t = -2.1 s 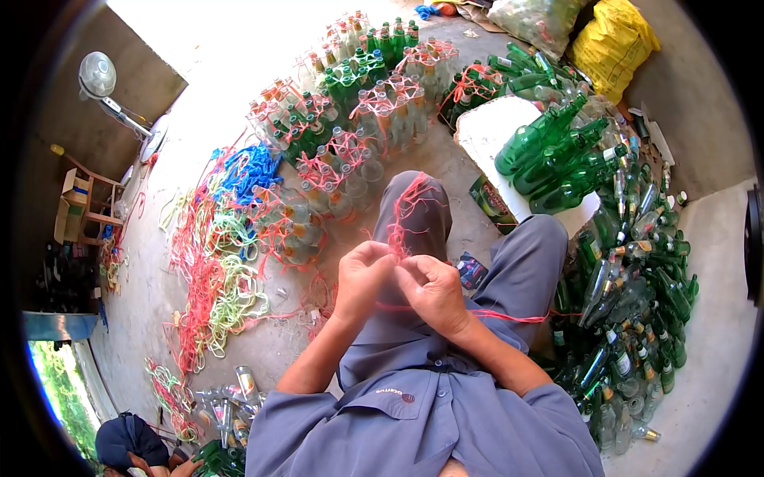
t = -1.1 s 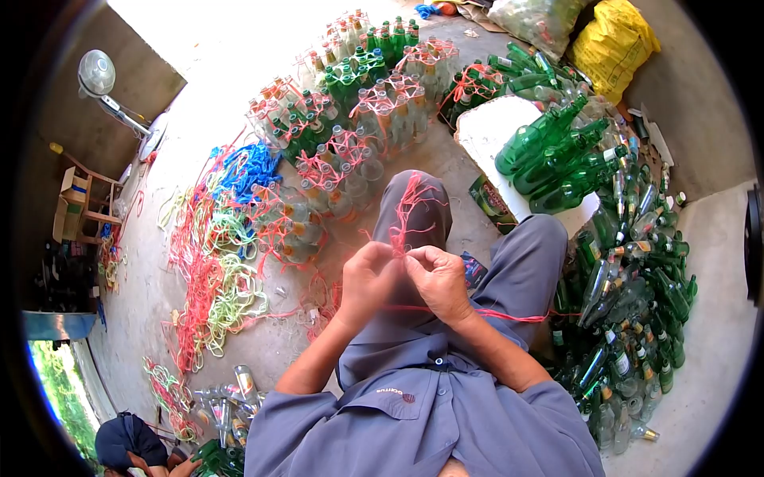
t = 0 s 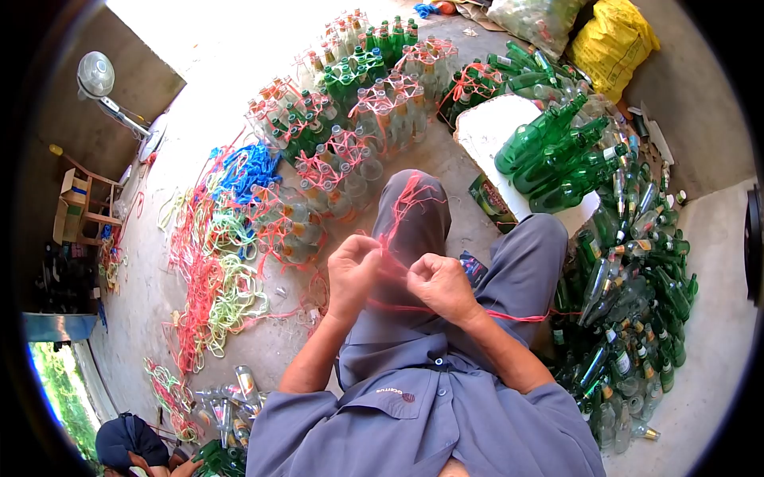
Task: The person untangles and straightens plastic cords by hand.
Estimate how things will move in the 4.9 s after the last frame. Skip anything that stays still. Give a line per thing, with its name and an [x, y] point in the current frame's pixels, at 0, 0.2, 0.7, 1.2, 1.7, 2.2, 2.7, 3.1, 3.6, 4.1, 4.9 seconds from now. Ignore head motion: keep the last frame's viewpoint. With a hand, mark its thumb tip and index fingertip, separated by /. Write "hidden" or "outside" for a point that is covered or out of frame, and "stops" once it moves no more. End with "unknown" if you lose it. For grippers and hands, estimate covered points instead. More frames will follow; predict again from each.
red plastic cord: [392, 260] [392, 262] [394, 269] [408, 264] [406, 256] [411, 250] [413, 248] [371, 271] [357, 262] [354, 250] [398, 247]
left hand: [380, 251]/[381, 248] [377, 249]/[377, 247] [370, 246]/[371, 244] [382, 247]/[381, 246] [400, 252]/[401, 249] [399, 245]/[400, 242] [392, 240]/[393, 225] [355, 215]/[358, 200] [324, 171]/[325, 158] [329, 163]/[333, 153] [385, 236]/[390, 222]
right hand: [411, 276]/[414, 276] [416, 280]/[419, 280] [435, 286]/[438, 288] [443, 271]/[443, 266] [418, 265]/[421, 260] [420, 260]/[419, 254] [437, 237]/[430, 238] [441, 245]/[441, 224] outside/[683, 357] [404, 263]/[404, 241] [429, 222]/[420, 231]

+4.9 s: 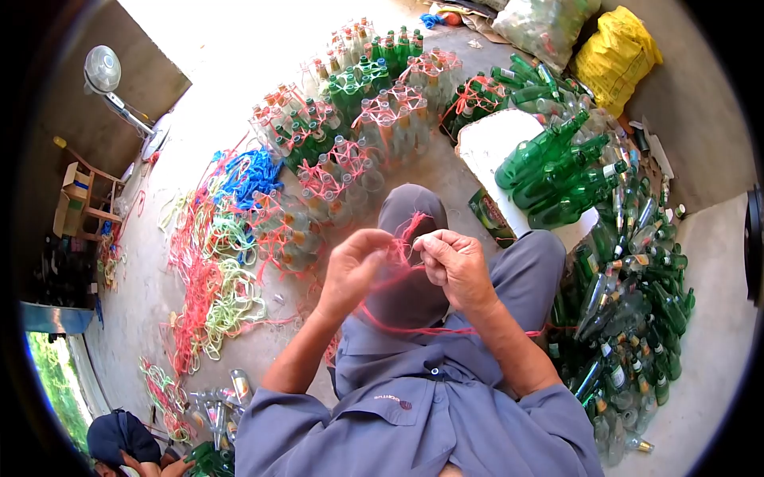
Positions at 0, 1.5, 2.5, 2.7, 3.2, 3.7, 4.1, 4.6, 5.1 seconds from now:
red plastic cord: [396, 262] [369, 282] [372, 254] [382, 246] [395, 242] [395, 266] [373, 286] [357, 290] [354, 291]
left hand: [384, 251]/[390, 236] [368, 223]/[378, 215] [384, 125]/[396, 123] [413, 133]/[427, 133] [373, 161]/[380, 145] [364, 290]/[369, 284] [351, 313]/[357, 299] [327, 294]/[334, 289] [325, 281]/[330, 281]
right hand: [428, 239]/[419, 247] [598, 310]/[609, 300] [430, 249]/[445, 207] [407, 205]/[418, 173] [495, 111]/[483, 123] outside outside [455, 60]/[446, 65] [376, 243]/[386, 238]

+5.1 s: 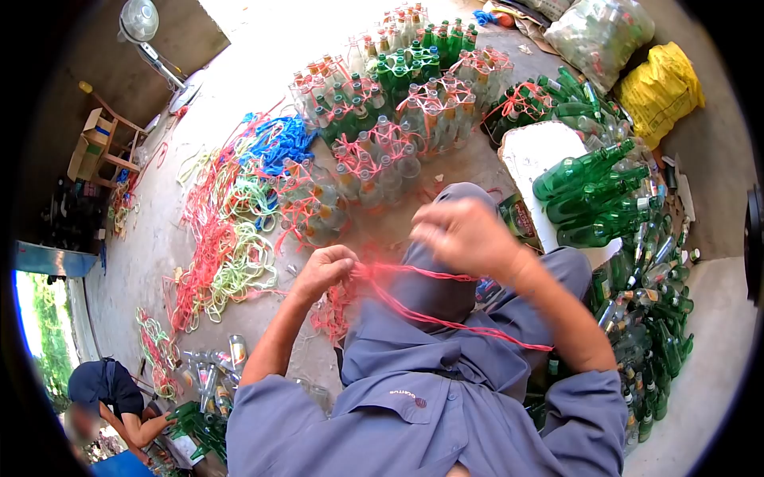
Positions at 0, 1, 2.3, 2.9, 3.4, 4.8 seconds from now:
red plastic cord: [380, 277] [381, 276] [377, 300] [396, 308] [381, 273] [534, 263]
left hand: [351, 262]/[356, 263] [307, 223]/[312, 224] [223, 308]/[226, 306] [370, 324]/[373, 307] [267, 266]/[275, 273] [513, 282]/[528, 220]
right hand: [422, 234]/[431, 229] [411, 326]/[408, 324] [522, 295]/[514, 297] [497, 297]/[490, 301] [521, 281]/[512, 284] [558, 278]/[548, 280]

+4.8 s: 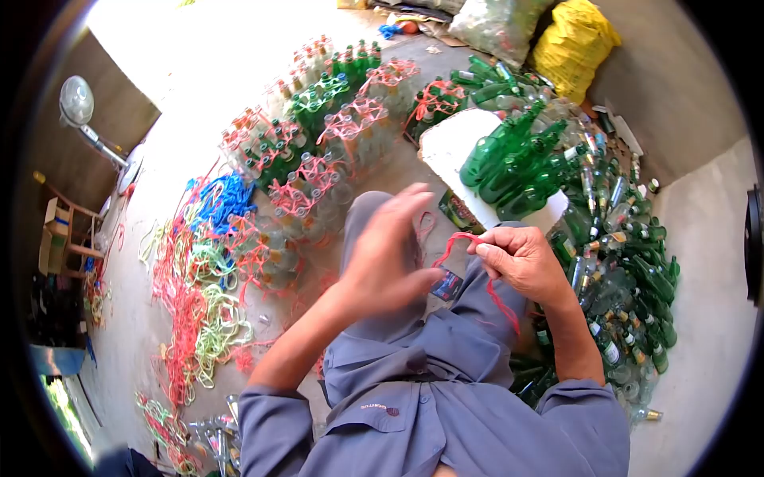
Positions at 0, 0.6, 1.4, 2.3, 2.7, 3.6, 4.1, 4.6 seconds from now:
red plastic cord: [454, 242] [501, 183] [458, 170] [493, 150] [493, 143] [446, 189] [433, 193] [421, 238]
left hand: [434, 265]/[426, 205] [387, 160]/[388, 166] [400, 123]/[395, 130] [435, 159]/[432, 163] [366, 137]/[364, 143] [330, 163]/[328, 168] [284, 138]/[292, 163] [239, 153]/[238, 166]
right hand: [482, 248]/[473, 253] [637, 238]/[631, 238] [621, 281]/[620, 277] [594, 169]/[584, 176] [652, 189]/[645, 191] [660, 246]/[654, 250] [661, 283]/[656, 287] [662, 311]/[655, 316]

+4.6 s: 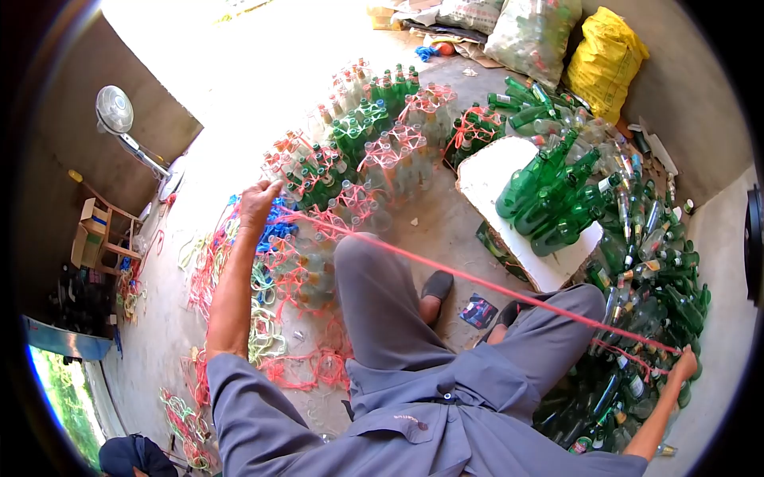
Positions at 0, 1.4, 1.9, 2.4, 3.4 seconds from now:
red plastic cord: [454, 272] [412, 280] [422, 275] [490, 285] [585, 170]
left hand: [280, 182]/[279, 194] [256, 208]/[257, 208] [477, 320]/[486, 286] [450, 281]/[448, 282] [472, 110]/[464, 116]
right hand: [688, 344]/[682, 349] [485, 326]/[489, 308] [481, 306]/[480, 315] [536, 292]/[534, 303] [663, 235]/[660, 241]

